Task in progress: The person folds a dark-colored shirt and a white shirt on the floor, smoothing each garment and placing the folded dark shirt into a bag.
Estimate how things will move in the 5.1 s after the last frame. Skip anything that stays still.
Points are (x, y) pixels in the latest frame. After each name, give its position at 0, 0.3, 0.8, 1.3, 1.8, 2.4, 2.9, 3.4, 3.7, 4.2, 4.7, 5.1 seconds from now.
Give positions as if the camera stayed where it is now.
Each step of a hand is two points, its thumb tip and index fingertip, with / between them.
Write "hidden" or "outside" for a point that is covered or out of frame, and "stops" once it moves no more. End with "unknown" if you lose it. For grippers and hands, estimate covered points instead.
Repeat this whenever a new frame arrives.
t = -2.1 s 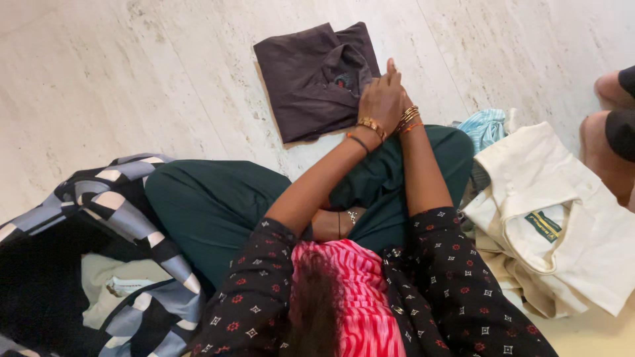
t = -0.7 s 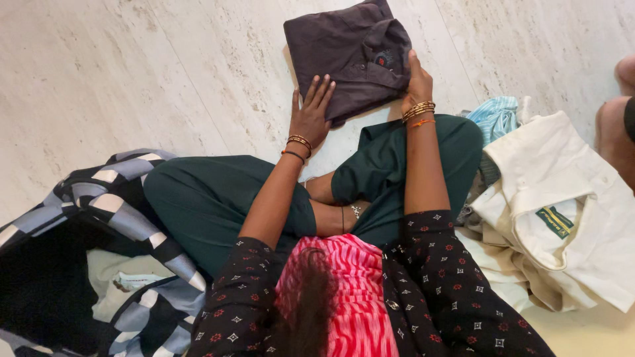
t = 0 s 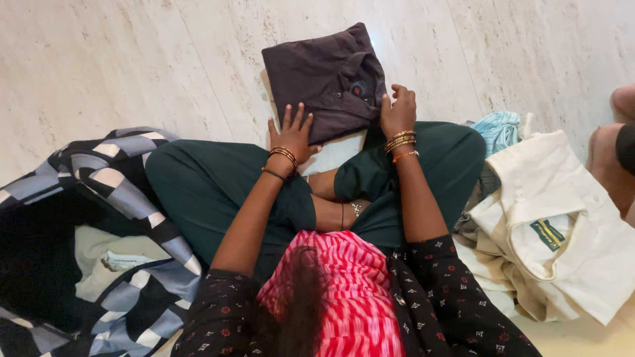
dark purple shirt: (322, 83) (328, 84) (329, 83) (326, 78) (343, 73) (325, 87) (333, 87) (331, 66) (329, 44) (326, 17) (327, 27) (324, 37)
left hand: (314, 143)/(310, 111) (326, 43)/(323, 30) (335, 38)/(328, 28) (335, 23)/(331, 8) (362, 17)/(348, 8) (287, 58)/(268, 61) (317, 73)/(309, 54) (325, 67)/(307, 38) (321, 49)/(298, 26) (318, 16)/outside (317, 31)/(300, 2) (317, 44)/(293, 24)
right hand: (384, 99)/(394, 88) (358, 125)/(378, 114) (355, 112)/(362, 107) (360, 104)/(366, 98) (383, 101)/(395, 100) (338, 125)/(349, 122) (360, 109)/(388, 94) (333, 66)/(347, 39) (329, 40)/(333, 10) (318, 14)/outside (318, 41)/(316, 13) (335, 56)/(347, 32)

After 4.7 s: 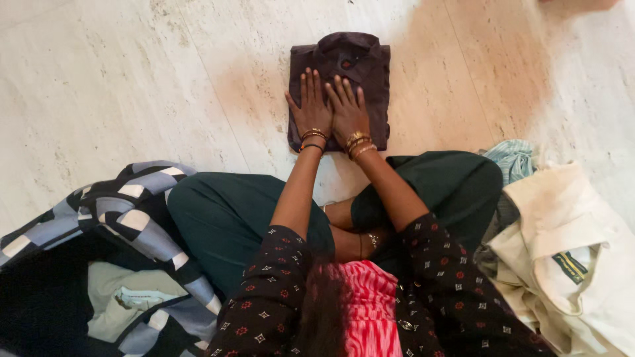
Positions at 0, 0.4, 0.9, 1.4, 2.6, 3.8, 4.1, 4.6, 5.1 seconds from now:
dark purple shirt: (339, 93) (336, 102) (336, 100) (333, 91) (340, 114) (337, 105) stops
left hand: (329, 96)/(314, 71) (330, 108)/(307, 90) (329, 106)/(306, 85) (327, 93)/(305, 70) (337, 113)/(320, 91) (331, 104)/(308, 81) (333, 106)/(309, 82) (342, 123)/(331, 100) (337, 103)/(316, 81)
right hand: (331, 106)/(330, 82) (346, 119)/(359, 97) (352, 101)/(360, 78) (351, 79)/(363, 53) (345, 118)/(356, 98) (352, 102)/(372, 78) stops

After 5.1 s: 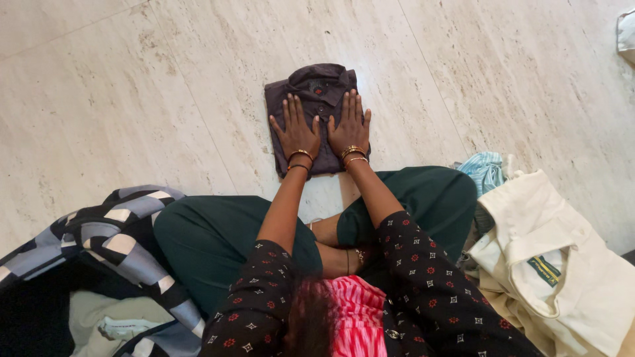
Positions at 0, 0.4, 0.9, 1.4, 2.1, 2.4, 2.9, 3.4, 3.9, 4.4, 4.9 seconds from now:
dark purple shirt: (316, 120) (319, 118) (326, 139) (295, 158) outside (117, 329) (111, 291) (70, 327) (111, 284) (107, 278) (105, 282)
checkered fabric bag: (94, 280) (94, 280) (94, 280) (94, 280) (94, 280) (94, 280) (94, 280) outside outside (65, 356) (93, 290)
left hand: (316, 117)/(295, 97) (298, 129)/(263, 123) (299, 151)/(281, 144) (282, 155)/(279, 156) outside (87, 354)/outside (98, 330)/(72, 356) (118, 320)/(87, 309) (164, 270)/(150, 255) (152, 234)/(143, 221) (144, 243)/(144, 236)
right hand: (331, 118)/(349, 93) (339, 115)/(363, 98) (345, 147)/(367, 127) (317, 172)/(303, 170) outside (103, 324)/(89, 305) (120, 257)/(124, 226) (82, 305)/(104, 266) outside/(77, 347) outside/(70, 352) (142, 315)/(111, 309)

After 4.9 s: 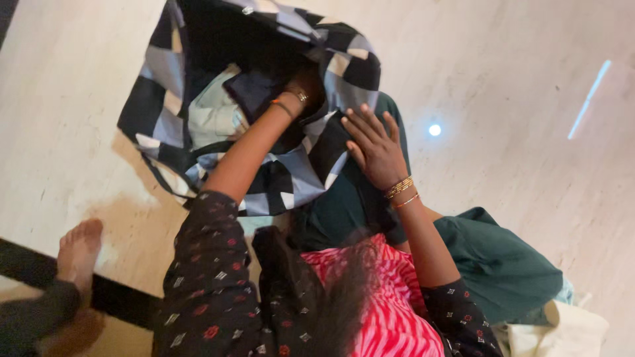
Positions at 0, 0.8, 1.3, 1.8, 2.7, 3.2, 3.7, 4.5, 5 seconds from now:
dark purple shirt: (262, 91) hidden hidden hidden hidden (273, 137) stops
cream white button-up shirt: (561, 335) (561, 335) outside outside (629, 323) (589, 239) (543, 203) (578, 223) (589, 234)
left hand: (315, 96)/(318, 92) (513, 348)/(520, 345) outside outside unknown
right hand: (349, 143)/(345, 119) (571, 339)/(579, 337) outside outside unknown

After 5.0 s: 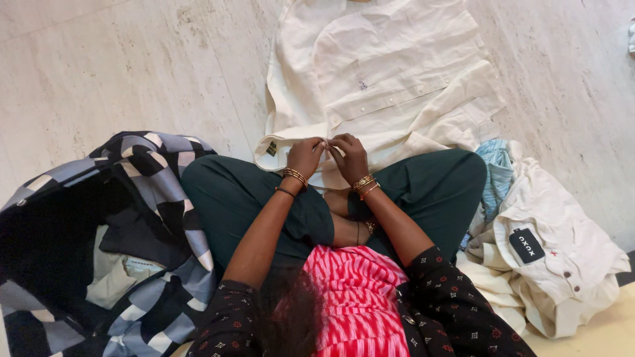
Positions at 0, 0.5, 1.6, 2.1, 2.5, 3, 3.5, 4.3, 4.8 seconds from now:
left hand: (325, 142)/(325, 143) (325, 143)/(321, 143) (331, 146)/(324, 141) (334, 152)/(330, 147) (329, 136)/(326, 137) (321, 136)/(312, 119) (309, 118)/(302, 131) (322, 135)/(315, 135) (322, 138)/(318, 139)
right hand: (329, 147)/(330, 141) (329, 149)/(335, 150) (328, 143)/(331, 140) (336, 140)/(334, 143) (347, 124)/(349, 127) (325, 135)/(324, 128) (323, 144)/(326, 128) (327, 137)/(331, 131) (329, 136)/(332, 132)

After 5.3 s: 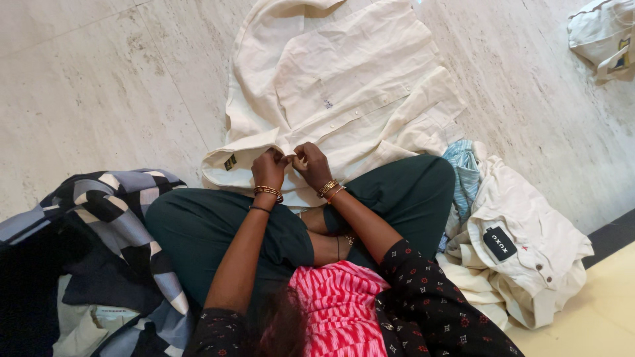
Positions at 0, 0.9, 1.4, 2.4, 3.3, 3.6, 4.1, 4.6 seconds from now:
left hand: (292, 157)/(282, 159) (281, 155)/(279, 155) (289, 158)/(279, 158) (294, 167)/(286, 167) (284, 150)/(278, 156) (290, 145)/(287, 146) stops
right hand: (294, 158)/(298, 152) (292, 158)/(295, 153) (287, 158)/(293, 149) (291, 151)/(289, 149) (289, 157)/(292, 147) (294, 145)/(297, 143) stops

